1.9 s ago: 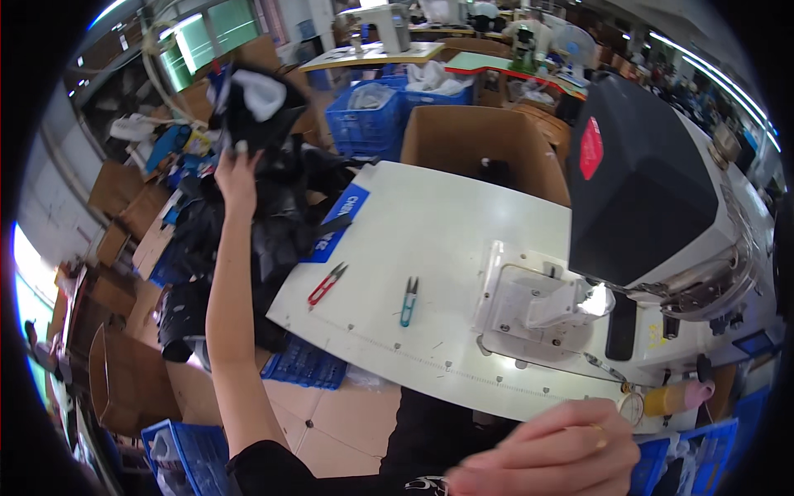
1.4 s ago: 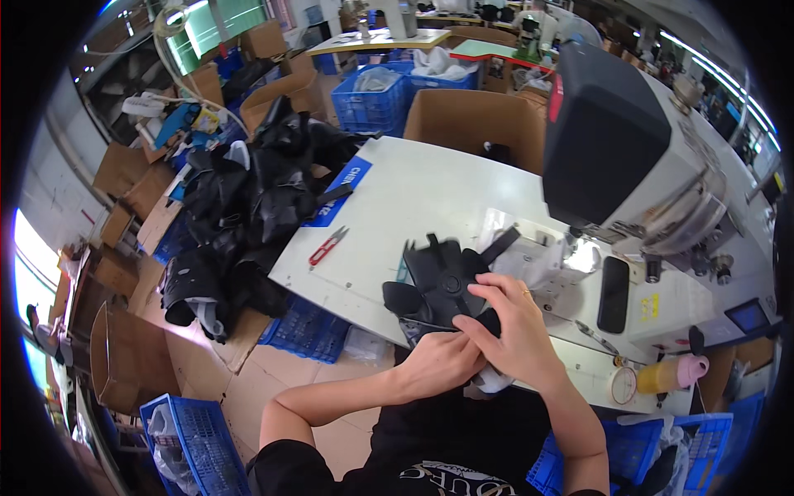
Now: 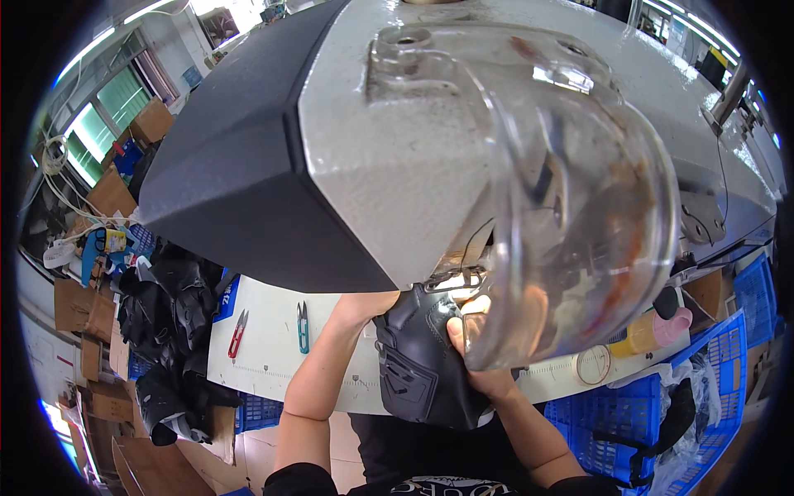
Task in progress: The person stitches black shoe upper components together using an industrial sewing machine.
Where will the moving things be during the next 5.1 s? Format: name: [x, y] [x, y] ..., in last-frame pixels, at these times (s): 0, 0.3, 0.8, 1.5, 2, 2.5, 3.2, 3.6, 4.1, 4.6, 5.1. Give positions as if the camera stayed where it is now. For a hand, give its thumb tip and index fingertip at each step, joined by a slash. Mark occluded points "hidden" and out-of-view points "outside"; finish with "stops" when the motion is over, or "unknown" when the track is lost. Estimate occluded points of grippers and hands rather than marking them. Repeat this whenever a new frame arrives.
black shoe upper with white lining: [424, 360] [425, 362] [421, 362] [430, 360] [447, 358] [432, 332] [428, 352] [417, 348] [401, 342] [397, 342] [391, 346]
left hand: [405, 276]/[409, 266] [408, 280]/[413, 265] [413, 275]/[413, 251] [404, 271]/[403, 251] [459, 411]/[445, 346] [459, 384]/[490, 352] [345, 355]/[329, 307] [303, 371]/[287, 341] [410, 363]/[355, 306] [394, 348]/[357, 297] [375, 335]/[348, 278]
right hand: [445, 330]/[448, 320] [448, 338]/[438, 325] [444, 332]/[446, 319] [462, 328]/[464, 322] [478, 318]/[482, 308] [483, 298]/[486, 291] [458, 323]/[462, 322] [456, 308]/[460, 312] [436, 321]/[449, 310] [440, 332]/[454, 306] [436, 325]/[451, 300]

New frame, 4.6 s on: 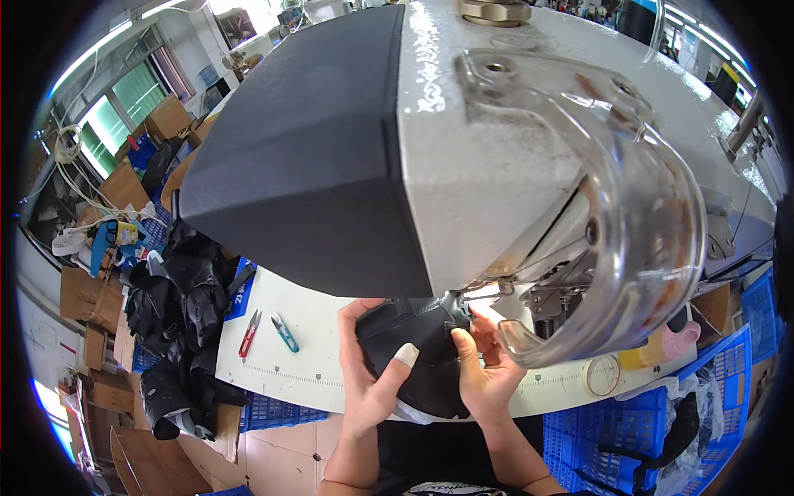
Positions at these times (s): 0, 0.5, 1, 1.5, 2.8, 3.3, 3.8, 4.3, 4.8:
black shoe upper with white lining: [412, 347] [405, 351] [423, 350] [455, 350] [418, 355] [402, 351] [381, 339] [375, 336] [373, 330]
left hand: [410, 352]/[376, 301] [392, 339]/[367, 283] [416, 360]/[391, 321] [492, 373]/[445, 360] [402, 327]/[393, 287] [379, 300]/[391, 289] [379, 287]/[387, 279] [374, 281]/[379, 269] [387, 293]/[392, 275]
right hand: [454, 338]/[470, 314] [451, 331]/[467, 307] [463, 328]/[474, 322] [500, 327]/[505, 322] [464, 320]/[477, 311] [454, 324]/[474, 307] [445, 329]/[457, 312] [452, 329]/[464, 305] [445, 328]/[457, 299]

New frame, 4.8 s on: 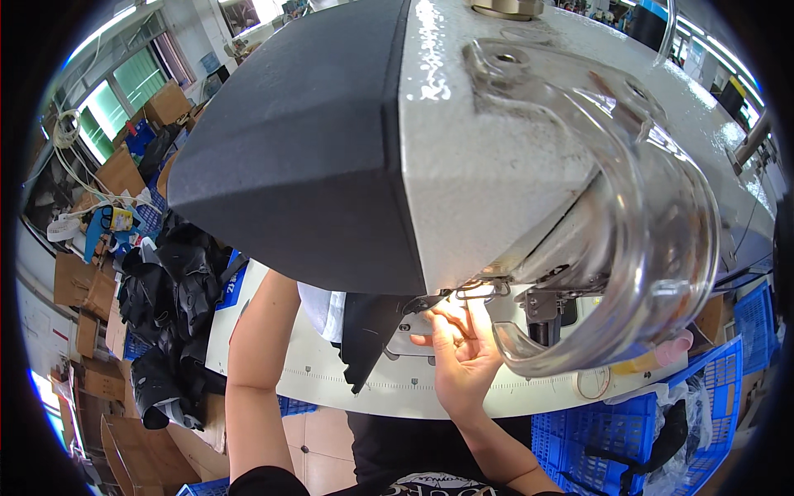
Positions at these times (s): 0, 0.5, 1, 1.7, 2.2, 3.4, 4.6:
black shoe upper with white lining: [367, 325] [427, 354] [433, 370] [439, 368] [428, 363] [440, 374] [429, 350]
left hand: [383, 288]/[388, 270] [398, 346]/[375, 309] [449, 321]/[426, 300] [441, 305]/[415, 301] [427, 299]/[416, 297] [444, 325]/[425, 311] [432, 294]/[421, 296]
right hand: [439, 325]/[452, 296] [472, 331]/[474, 329] [457, 338]/[462, 325] [453, 339]/[459, 335] [445, 333]/[452, 327] [466, 366]/[450, 397] [463, 336]/[440, 361]

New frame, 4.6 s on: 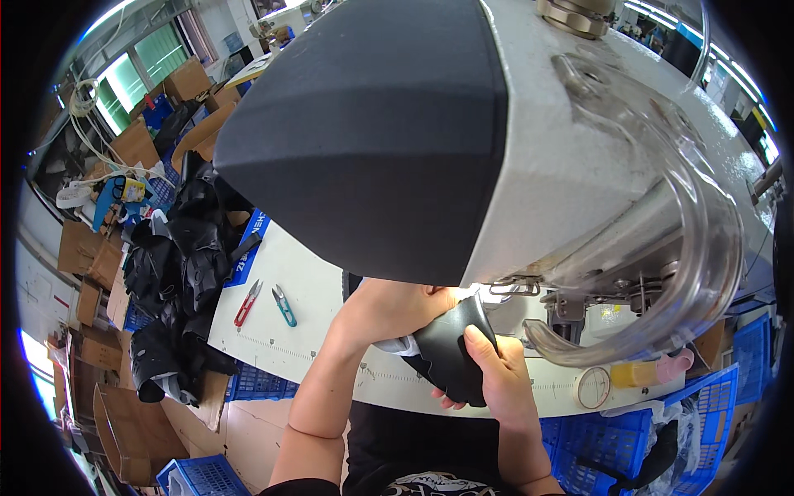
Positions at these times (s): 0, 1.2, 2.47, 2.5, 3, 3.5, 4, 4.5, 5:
black shoe upper with white lining: [440, 345] [438, 327] [441, 338] [439, 339] [427, 332] [427, 349] [419, 342] [419, 340] [424, 333]
left hand: [449, 289]/[438, 290] [386, 345]/[403, 341] [429, 263]/[434, 260] [425, 260]/[430, 258] [347, 279]/[346, 272] [472, 294]/[459, 285] [432, 293]/[408, 315] [436, 299]/[420, 309] [448, 285]/[424, 300]
right hand: [474, 334]/[448, 357] [480, 337]/[483, 327] [481, 336]/[481, 329] [479, 335]/[478, 324] [470, 326]/[471, 332] [455, 331]/[466, 323] [460, 325]/[469, 328] [452, 328]/[461, 323] [462, 316]/[458, 320]

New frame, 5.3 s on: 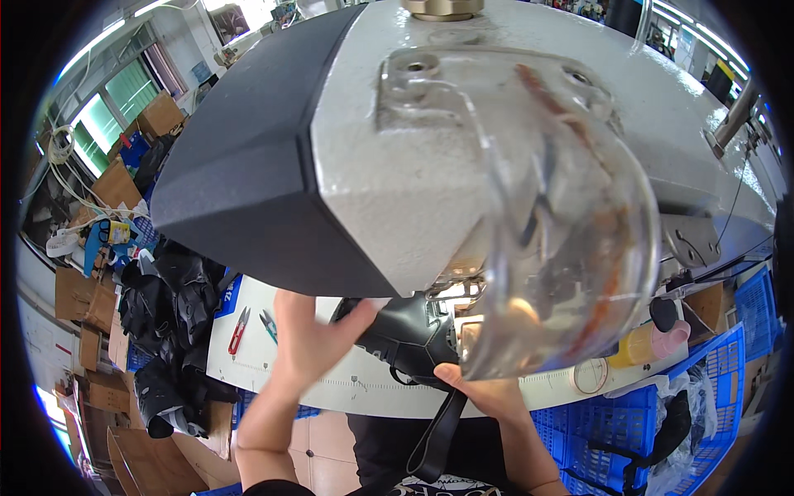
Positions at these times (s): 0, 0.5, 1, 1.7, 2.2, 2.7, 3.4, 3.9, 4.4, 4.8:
black shoe upper with white lining: [409, 335] [419, 360] [417, 346] [404, 330] [405, 328] [399, 333] [432, 341] [423, 337] [417, 323] [418, 321]
left hand: [381, 301]/[373, 296] [432, 314]/[393, 320] [424, 301]/[401, 314] [414, 266]/[389, 264] [409, 260]/[390, 255] [389, 275]/[375, 264] [425, 330]/[414, 309] [407, 315]/[400, 290] [488, 407]/[474, 339] [441, 361]/[447, 349]
right hand: [439, 363]/[451, 338] [438, 360]/[447, 364] [453, 349]/[452, 334] [442, 329]/[444, 321] [448, 324]/[452, 316] [437, 329]/[443, 313] [486, 305]/[505, 292] [479, 321]/[481, 319] [488, 313]/[489, 307] [468, 289]/[472, 278]

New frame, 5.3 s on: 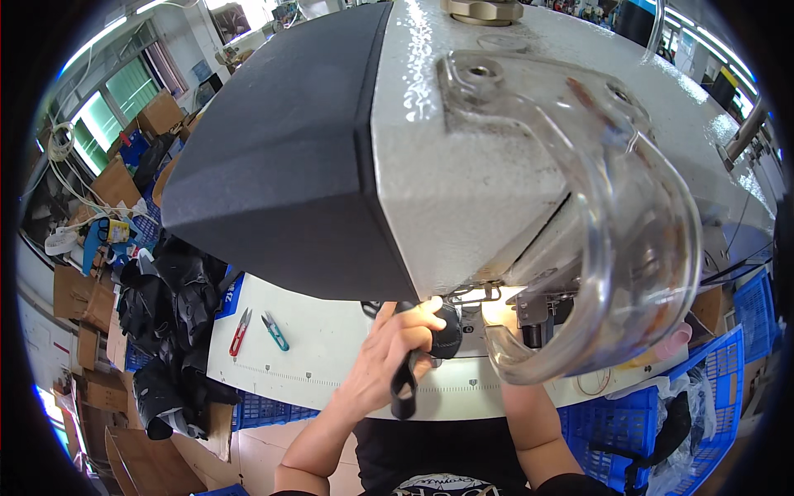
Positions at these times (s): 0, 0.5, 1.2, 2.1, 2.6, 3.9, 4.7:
black shoe upper with white lining: [434, 329] [433, 327] [419, 325] [443, 326] [430, 323] [421, 317] [430, 318]
left hand: [431, 358]/[427, 340] [424, 350]/[426, 328] [461, 361]/[466, 335] [446, 359]/[445, 334] [419, 345]/[414, 321] [413, 324]/[413, 307] [422, 334]/[412, 306]
right hand: [476, 308]/[484, 294] [462, 251]/[472, 233] [503, 310]/[522, 290] [517, 305]/[544, 284] [507, 306]/[538, 282] [498, 304]/[519, 279] [495, 320]/[507, 299]

